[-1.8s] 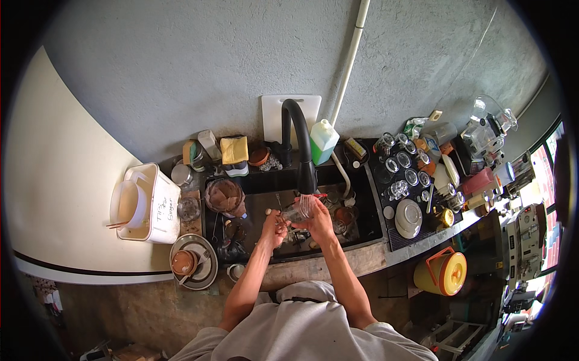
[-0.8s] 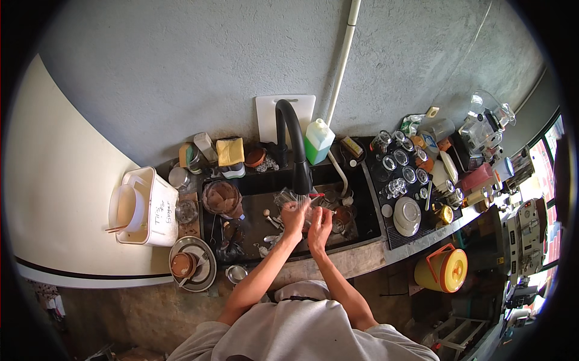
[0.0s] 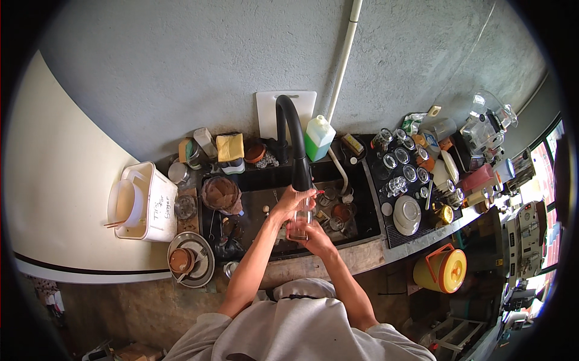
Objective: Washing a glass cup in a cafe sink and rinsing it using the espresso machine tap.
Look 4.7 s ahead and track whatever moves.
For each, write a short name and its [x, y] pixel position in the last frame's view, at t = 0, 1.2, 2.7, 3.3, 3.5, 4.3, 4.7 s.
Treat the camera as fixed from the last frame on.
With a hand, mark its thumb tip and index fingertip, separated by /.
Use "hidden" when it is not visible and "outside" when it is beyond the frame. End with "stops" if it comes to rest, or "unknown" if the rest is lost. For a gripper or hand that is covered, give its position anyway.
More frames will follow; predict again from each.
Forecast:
clear drinking glass: [299, 221] [296, 220] [318, 206] [297, 210] stops
left hand: [315, 191]/[312, 185] [302, 189]/[302, 184] [295, 192]/[297, 195] [310, 201]/[299, 193] [310, 199]/[298, 192] [315, 203]/[304, 193] [315, 202]/[303, 189]
right hand: [297, 225]/[291, 221] [302, 219]/[288, 219] [320, 212]/[322, 201] [304, 211]/[293, 212] [305, 210]/[293, 210] [313, 212]/[300, 208] [302, 210]/[290, 210]

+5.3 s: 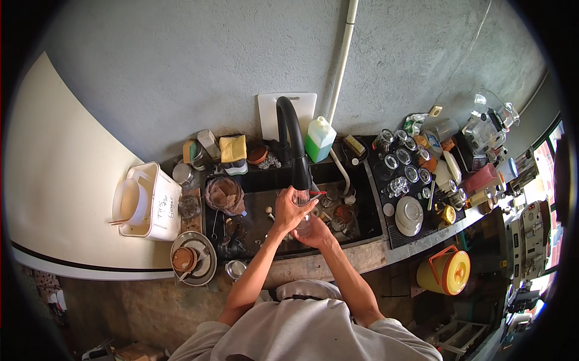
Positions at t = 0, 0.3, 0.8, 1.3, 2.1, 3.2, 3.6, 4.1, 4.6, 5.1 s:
clear drinking glass: [303, 213] [307, 211] [292, 208] [305, 207] [425, 209] [443, 215] stops
tall clear glass: hidden hidden hidden hidden [321, 220] [333, 225] [308, 217] [301, 211] [302, 208] [290, 204]
left hand: [314, 203]/[304, 191] [304, 199]/[298, 195] [281, 208]/[289, 217] [289, 202]/[293, 210] [311, 207]/[314, 216] [332, 233]/[326, 216] [311, 215]/[294, 211] [312, 210]/[294, 199] [314, 206]/[296, 196] [272, 195]/[282, 205]
right hand: [314, 210]/[302, 208] [319, 205]/[313, 207] [291, 198]/[296, 192] [312, 199]/[314, 197] [415, 216]/[425, 197] [439, 223]/[445, 202] [400, 216]/[403, 205] [304, 213]/[293, 213] [312, 209]/[299, 210] [302, 202]/[298, 195]

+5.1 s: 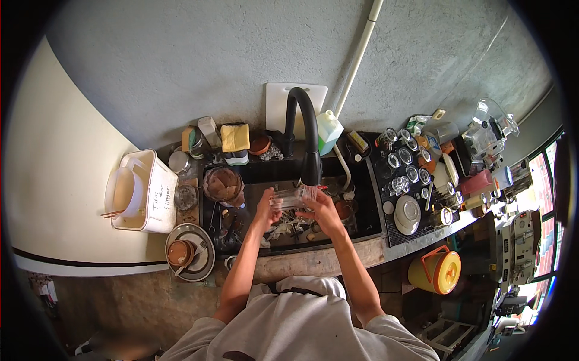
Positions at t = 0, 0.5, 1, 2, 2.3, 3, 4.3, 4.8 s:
tall clear glass: [293, 199] [306, 200] [309, 203] [309, 204] [312, 199] [308, 204] [323, 200] [300, 202]
left hand: [273, 188]/[283, 199] [289, 188]/[293, 196] [318, 205]/[308, 191] [316, 197]/[311, 189] [295, 187]/[303, 195] [301, 192]/[299, 179] [304, 189]/[311, 192] [280, 193]/[285, 193]
right hand: [306, 197]/[302, 189] [329, 191]/[318, 188] [311, 207]/[299, 204] [318, 200]/[308, 201] [319, 191]/[324, 187] [323, 199]/[306, 204] [332, 192]/[332, 190] [311, 191]/[312, 193]

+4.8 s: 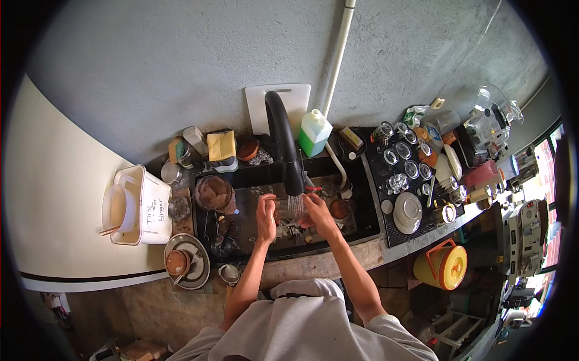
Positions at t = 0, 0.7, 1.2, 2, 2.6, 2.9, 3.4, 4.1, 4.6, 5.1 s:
tall clear glass: [289, 208] [320, 211] [331, 194] [337, 122] [336, 123] stops
short clear glass cup: hidden hidden hidden [307, 205] [307, 205] [307, 205] [302, 207] [294, 209] stops
left hand: [269, 200]/[276, 199] [306, 198]/[316, 210] [302, 197]/[301, 197] [298, 211]/[300, 212] [300, 211]/[300, 214] [288, 212]/[289, 221] [284, 215]/[286, 219] [299, 209]/[290, 195] [308, 220]/[287, 189] [306, 220]/[288, 194]
right hand: [300, 197]/[303, 198] [319, 220]/[331, 197] [341, 201]/[343, 179] [336, 131]/[342, 114] [333, 134]/[341, 113] [333, 165]/[336, 165] [307, 218]/[307, 218] [302, 200]/[288, 201] [299, 202]/[289, 201] [297, 203]/[289, 202]

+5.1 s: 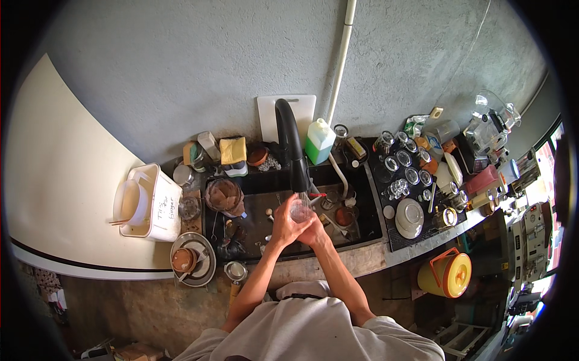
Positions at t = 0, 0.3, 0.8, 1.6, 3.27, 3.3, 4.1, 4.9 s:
short clear glass cup: [301, 213] [302, 214] [302, 217] [291, 209] [304, 206] [304, 206] [369, 224] [395, 238]
left hand: [311, 221]/[295, 196] [313, 220]/[299, 198] [314, 222]/[300, 203] [283, 198]/[291, 206] [299, 196]/[302, 206] [301, 197]/[301, 203] [311, 208]/[310, 218] [314, 233]/[312, 224]
right hand: [303, 207]/[296, 206] [304, 207]/[296, 205] [303, 216]/[292, 211] [299, 199]/[303, 198] [317, 198]/[314, 205] [317, 197]/[313, 206] [370, 221]/[378, 214] [394, 241]/[401, 229]

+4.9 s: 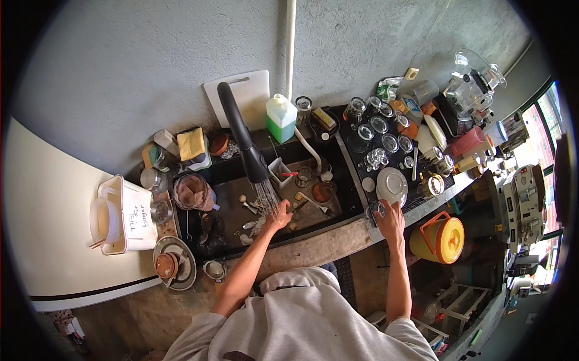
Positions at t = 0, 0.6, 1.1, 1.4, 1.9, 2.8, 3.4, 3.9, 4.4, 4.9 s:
small clear shot glass: hidden [286, 208] [262, 202] [270, 196] [263, 191] [263, 194] [398, 159] stops
small clear glass cup: hidden hidden hidden hidden hidden hidden [321, 193] [321, 193] [317, 196] [275, 211]
left hand: [291, 214]/[287, 204] [293, 210]/[287, 205] [257, 193]/[260, 201] [264, 183]/[271, 201] [258, 192]/[259, 189] [264, 192]/[256, 183] [294, 197]/[292, 200] [323, 199]/[313, 185] [307, 197]/[307, 193] [264, 203]/[261, 205]
right hand: [377, 214]/[383, 201] [346, 206]/[354, 189] [265, 191]/[269, 198] [280, 185]/[280, 191] [265, 184]/[268, 191] [268, 202]/[265, 190] [397, 163]/[402, 150] [391, 163]/[397, 157] [401, 166]/[404, 160] [278, 199]/[267, 205]

